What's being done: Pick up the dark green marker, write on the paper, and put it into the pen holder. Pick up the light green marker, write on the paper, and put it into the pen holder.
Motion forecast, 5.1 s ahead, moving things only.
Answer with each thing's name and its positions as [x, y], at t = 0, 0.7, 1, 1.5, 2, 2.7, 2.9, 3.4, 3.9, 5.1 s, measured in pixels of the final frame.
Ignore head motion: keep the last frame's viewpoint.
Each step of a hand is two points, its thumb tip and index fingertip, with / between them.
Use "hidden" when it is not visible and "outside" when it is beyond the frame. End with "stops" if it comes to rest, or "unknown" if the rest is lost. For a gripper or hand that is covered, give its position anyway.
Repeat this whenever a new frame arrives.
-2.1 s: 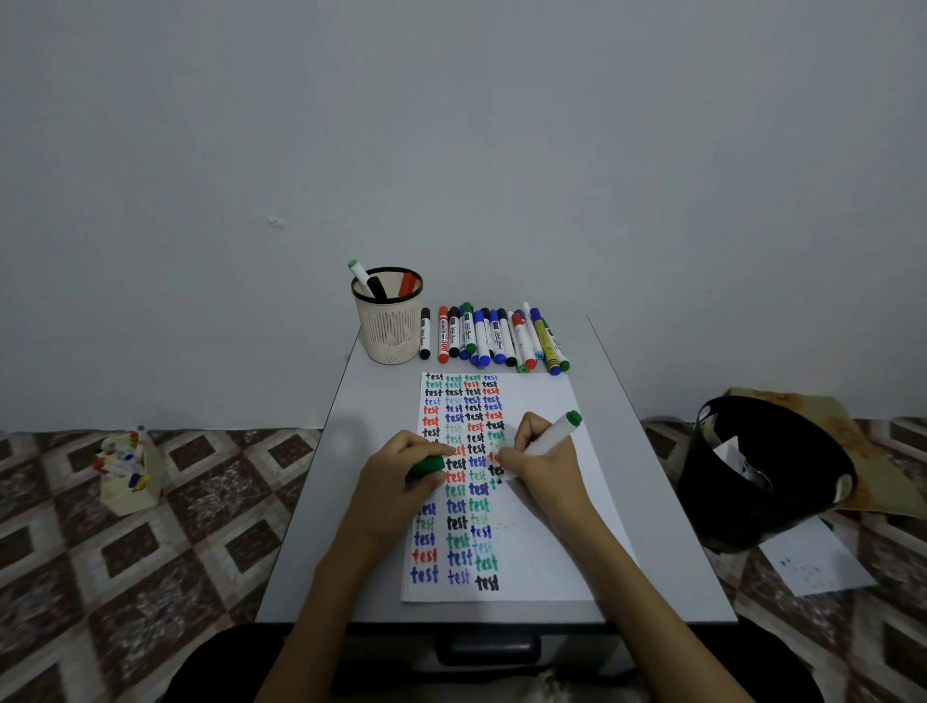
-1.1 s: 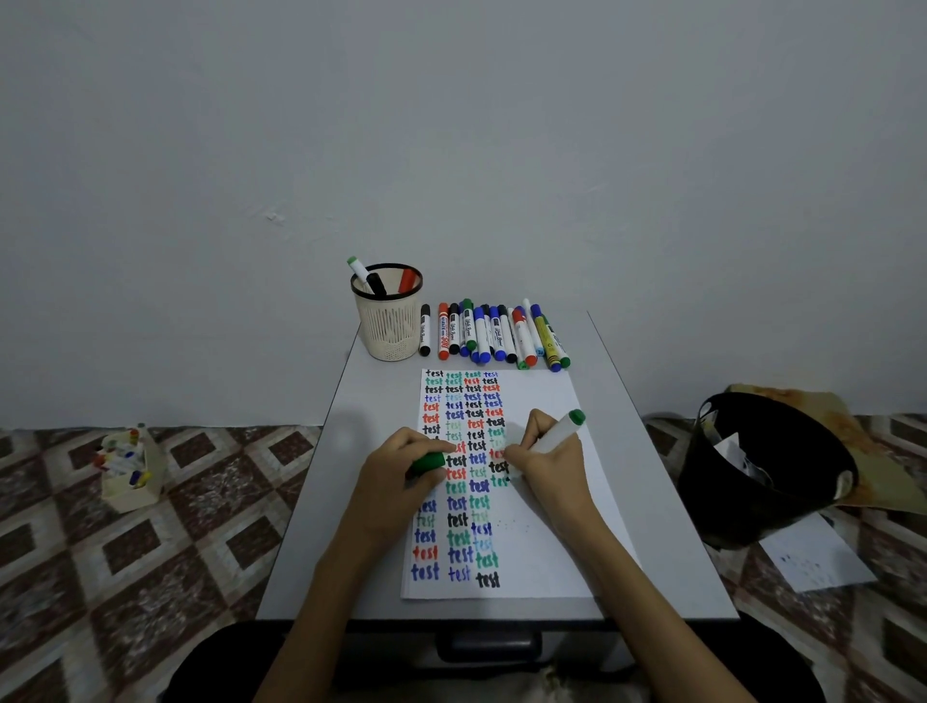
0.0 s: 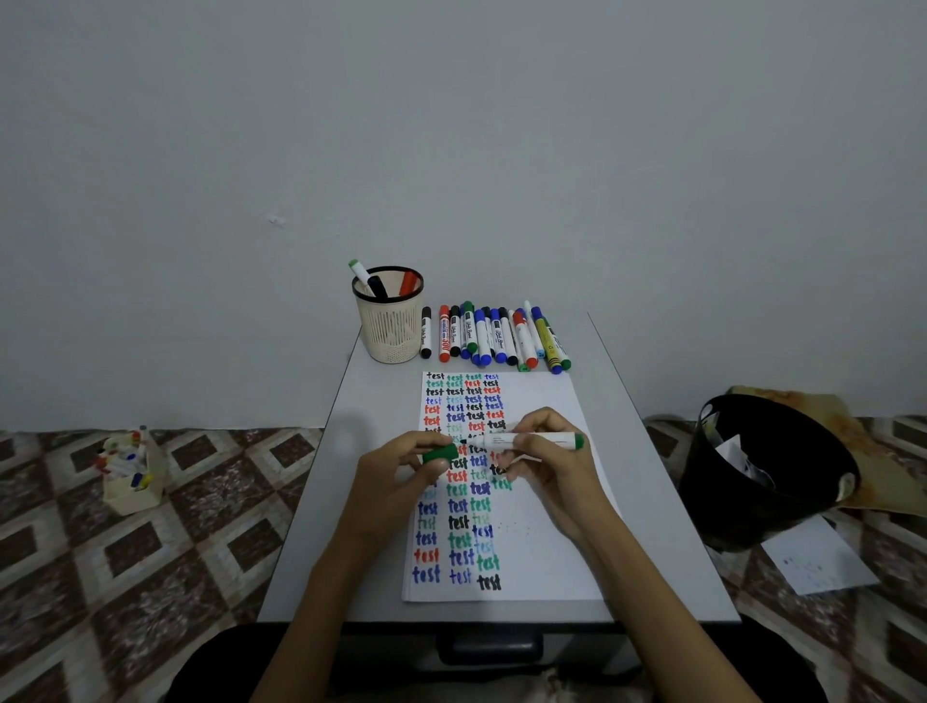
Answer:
white marker with dark green cap: [530, 441] [467, 458] [466, 463] [468, 452] [445, 238] [380, 293] stops
white marker with green cap: [559, 348] [559, 348] [559, 348] [559, 348] [559, 348] [559, 348] [564, 344] [578, 333] [509, 410] [557, 427]
left hand: [444, 458]/[447, 442] [431, 460]/[439, 446] [433, 466]/[439, 451] [436, 451]/[437, 424] [430, 452]/[432, 420] [431, 451]/[433, 419] [431, 453]/[432, 420] [433, 452]/[433, 422] [459, 457]/[445, 410] [432, 452]/[445, 436]
right hand: [511, 441]/[512, 434] [473, 464]/[468, 448] [470, 465]/[467, 456] [460, 456]/[462, 436] [438, 245]/[464, 180] [512, 306]/[509, 284] [567, 348]/[572, 351] [596, 339]/[599, 343] [536, 385]/[523, 401] [519, 417]/[521, 413]

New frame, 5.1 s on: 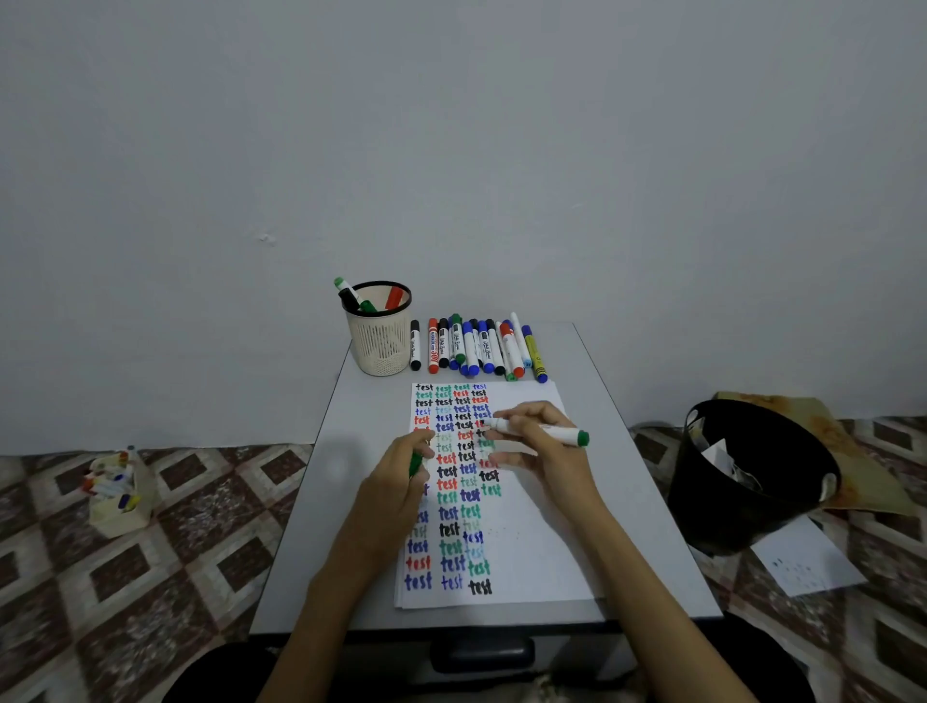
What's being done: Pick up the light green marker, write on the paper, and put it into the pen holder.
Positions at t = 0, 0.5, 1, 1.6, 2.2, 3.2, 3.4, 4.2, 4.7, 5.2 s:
white marker with green cap: [539, 431] [540, 452] [539, 455] [535, 460] [536, 456] [537, 450] [519, 462] [461, 481] [446, 469] [429, 272]
left hand: [422, 460]/[434, 444] [435, 476]/[437, 460] [439, 475]/[441, 450] [435, 476]/[440, 449] [435, 477]/[438, 451] [444, 474]/[441, 455] [443, 474]/[444, 452] [435, 483]/[434, 464] [426, 472]/[424, 447] [410, 462]/[397, 428]
right hand: [505, 424]/[507, 420] [489, 469]/[512, 469] [492, 475]/[509, 472] [490, 478]/[510, 473] [491, 479]/[513, 475] [507, 446]/[510, 438] [499, 461]/[504, 453] [463, 480]/[459, 471] [440, 478]/[441, 452] [424, 275]/[454, 221]

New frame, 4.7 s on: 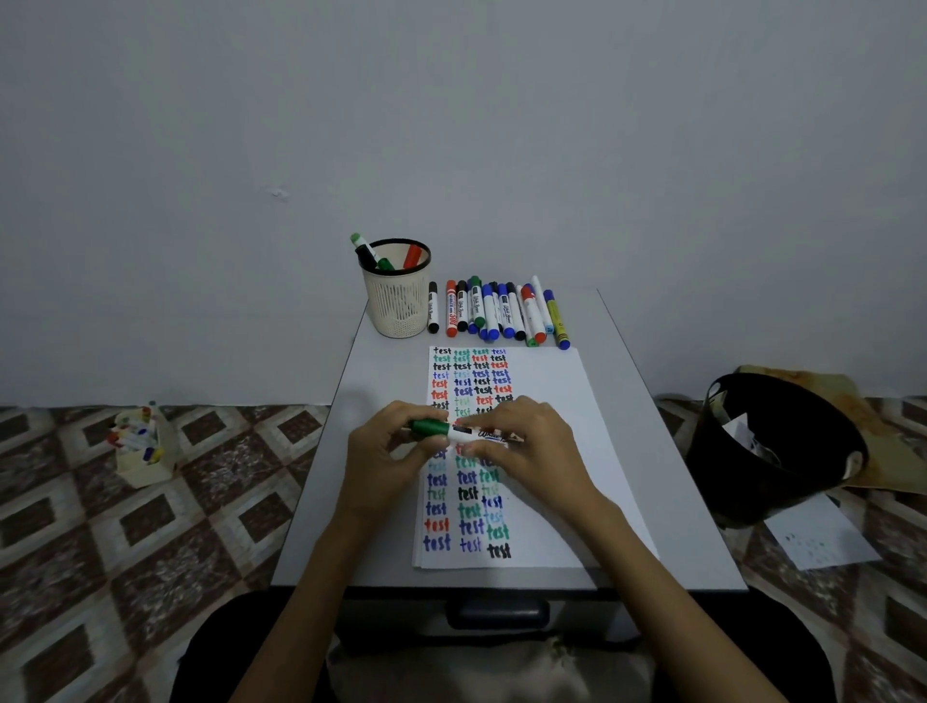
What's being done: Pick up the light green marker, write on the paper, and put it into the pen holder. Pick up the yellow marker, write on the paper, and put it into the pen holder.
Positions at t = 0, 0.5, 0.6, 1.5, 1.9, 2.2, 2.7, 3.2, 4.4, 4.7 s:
white marker with green cap: [469, 433] [455, 226] [441, 198] [395, 264] stops
yellow marker with blue cap: [556, 319] [556, 319] [556, 319] [557, 315] [565, 287] [469, 416] [469, 415] [556, 395] [565, 437] [565, 439]
left hand: [446, 436]/[444, 411] [429, 426]/[415, 391] [426, 425]/[415, 391] [430, 426]/[417, 393] [432, 426]/[414, 386] [450, 429]/[434, 387] [443, 438]/[446, 433] [427, 429]/[439, 403] [447, 457]/[448, 417] [446, 457]/[448, 419]
right hand: [461, 443]/[461, 417] [447, 232]/[480, 173] [437, 198]/[465, 148] [561, 330]/[570, 338] [571, 300]/[577, 295] [477, 416]/[478, 409] [442, 425]/[447, 425] [531, 382]/[544, 387] [512, 462]/[535, 459] [508, 464]/[534, 461]

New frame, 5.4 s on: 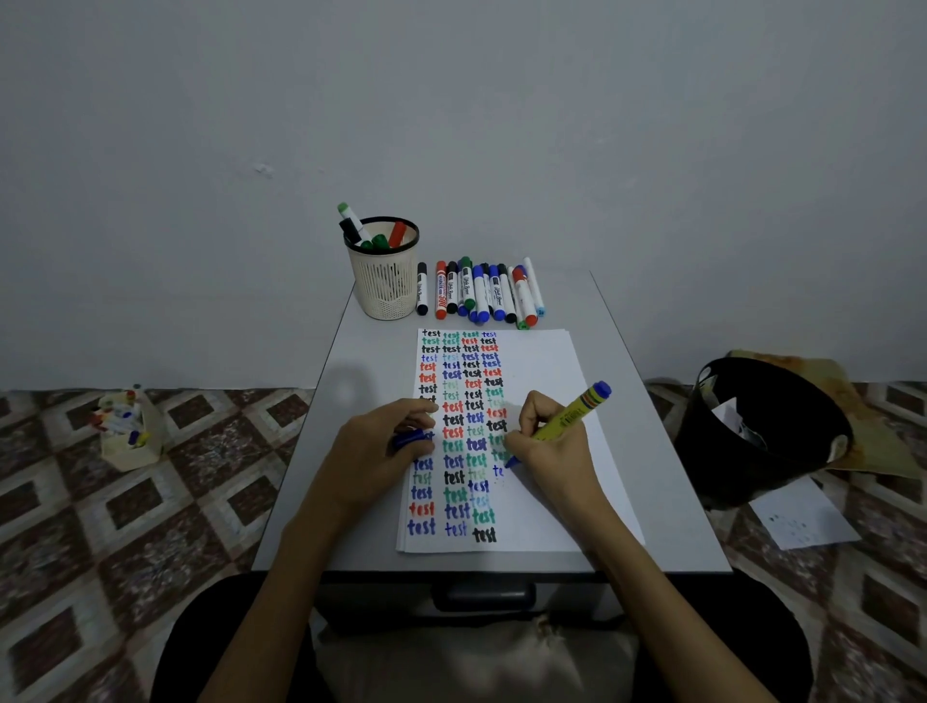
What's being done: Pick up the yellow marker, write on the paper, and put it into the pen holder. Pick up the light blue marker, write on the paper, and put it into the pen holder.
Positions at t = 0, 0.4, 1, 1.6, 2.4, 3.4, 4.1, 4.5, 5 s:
yellow marker with blue cap: [562, 420] [563, 420] [560, 417] [526, 423] [498, 416] [470, 419] [439, 232] [400, 210] [410, 227]
left hand: [431, 441]/[435, 405] [432, 441]/[434, 405] [431, 441]/[433, 407] [426, 434]/[422, 417] [434, 414]/[437, 406] [422, 407]/[422, 401] [425, 416]/[413, 377] stops
right hand: [507, 442]/[527, 442] [507, 443]/[526, 440] [510, 447]/[530, 443] [511, 419]/[508, 410] [507, 419]/[513, 405] [479, 424]/[487, 413] [432, 227]/[451, 160] [403, 217]/[396, 177] [527, 286]/[540, 286]

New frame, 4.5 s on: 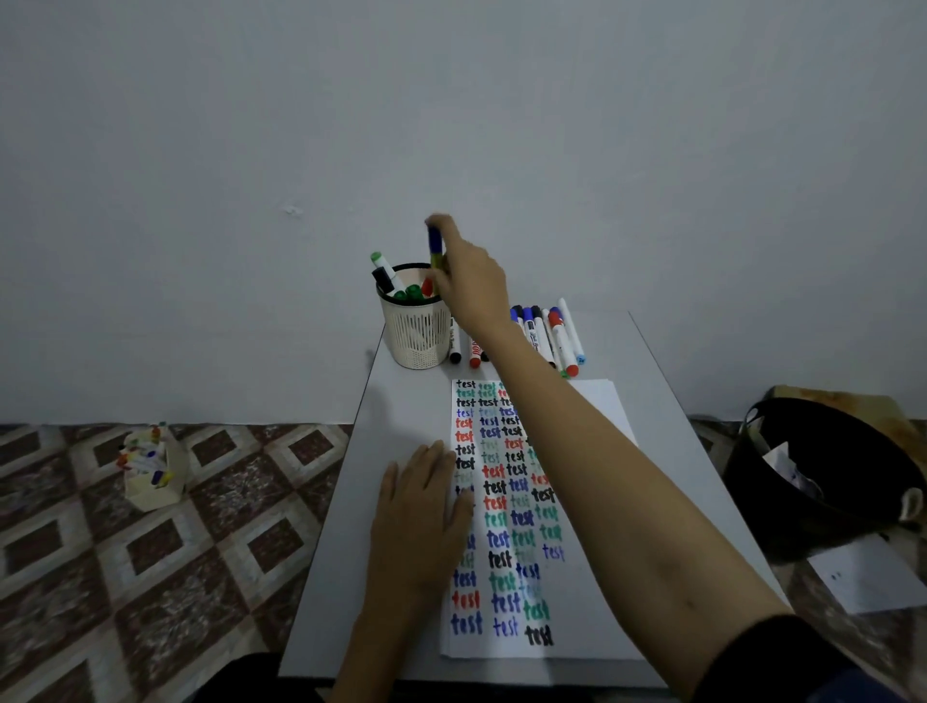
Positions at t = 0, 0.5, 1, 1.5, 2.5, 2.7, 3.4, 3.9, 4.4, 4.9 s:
yellow marker with blue cap: [437, 261] [447, 278] stops
white marker with light blue ends: [572, 330] [571, 324] [580, 332] [615, 343] [556, 494] [566, 493] [636, 517] [633, 521] [635, 525] [643, 527]
left hand: [468, 488]/[448, 437] [470, 488]/[449, 441] [471, 489]/[450, 440] [471, 489]/[454, 439] [508, 520]/[517, 500] [513, 527]/[518, 491] [471, 506]/[488, 468] [474, 507]/[489, 484] stops
right hand: [439, 267]/[432, 226] [566, 333]/[579, 332] [589, 352]/[587, 348] [629, 350]/[630, 340] [515, 500]/[514, 490] [525, 503]/[528, 490] [551, 527]/[580, 532] [557, 536]/[583, 538] [554, 538]/[585, 543] [566, 546]/[595, 548]

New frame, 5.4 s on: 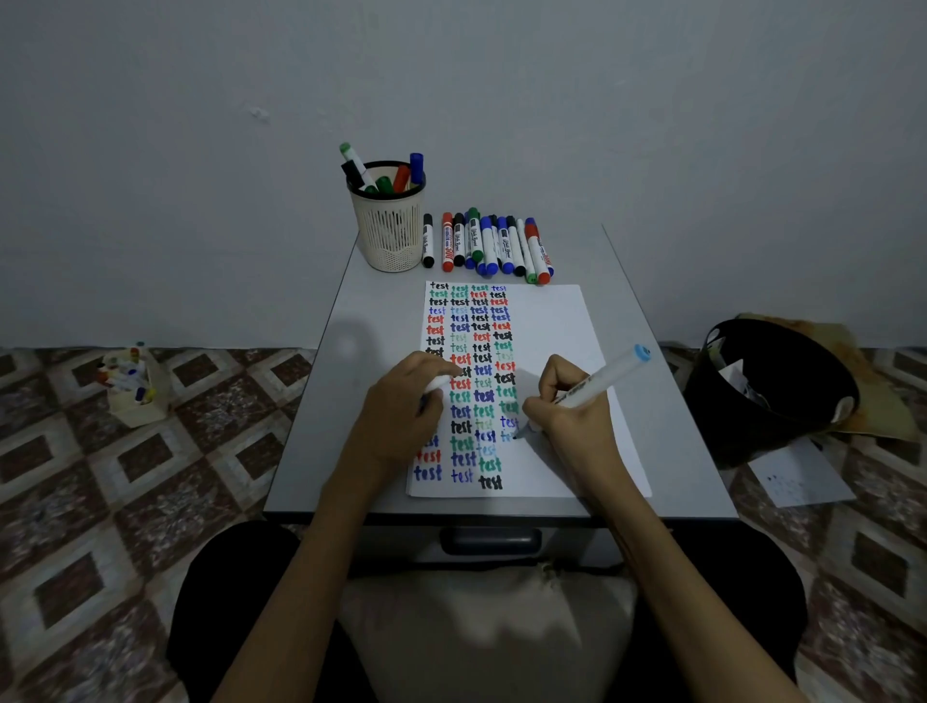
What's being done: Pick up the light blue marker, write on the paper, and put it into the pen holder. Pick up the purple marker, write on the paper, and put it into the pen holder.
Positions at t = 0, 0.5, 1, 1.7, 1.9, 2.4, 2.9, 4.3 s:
white marker with light blue ends: [591, 387] [599, 386] [606, 390] [526, 385] [523, 376] [517, 385] [456, 338] [416, 160]
left hand: [441, 383]/[454, 368] [440, 382]/[455, 366] [443, 372]/[441, 347] [453, 386]/[461, 369] [442, 388]/[447, 367] [438, 388]/[440, 374] [414, 349]/[390, 306] [446, 374]/[434, 335]
right hand: [526, 412]/[546, 411] [533, 405]/[552, 404] [537, 372]/[563, 373] [518, 384]/[527, 374] [531, 374]/[520, 365] [520, 391]/[523, 384] [450, 350]/[444, 328] [542, 255]/[564, 244]

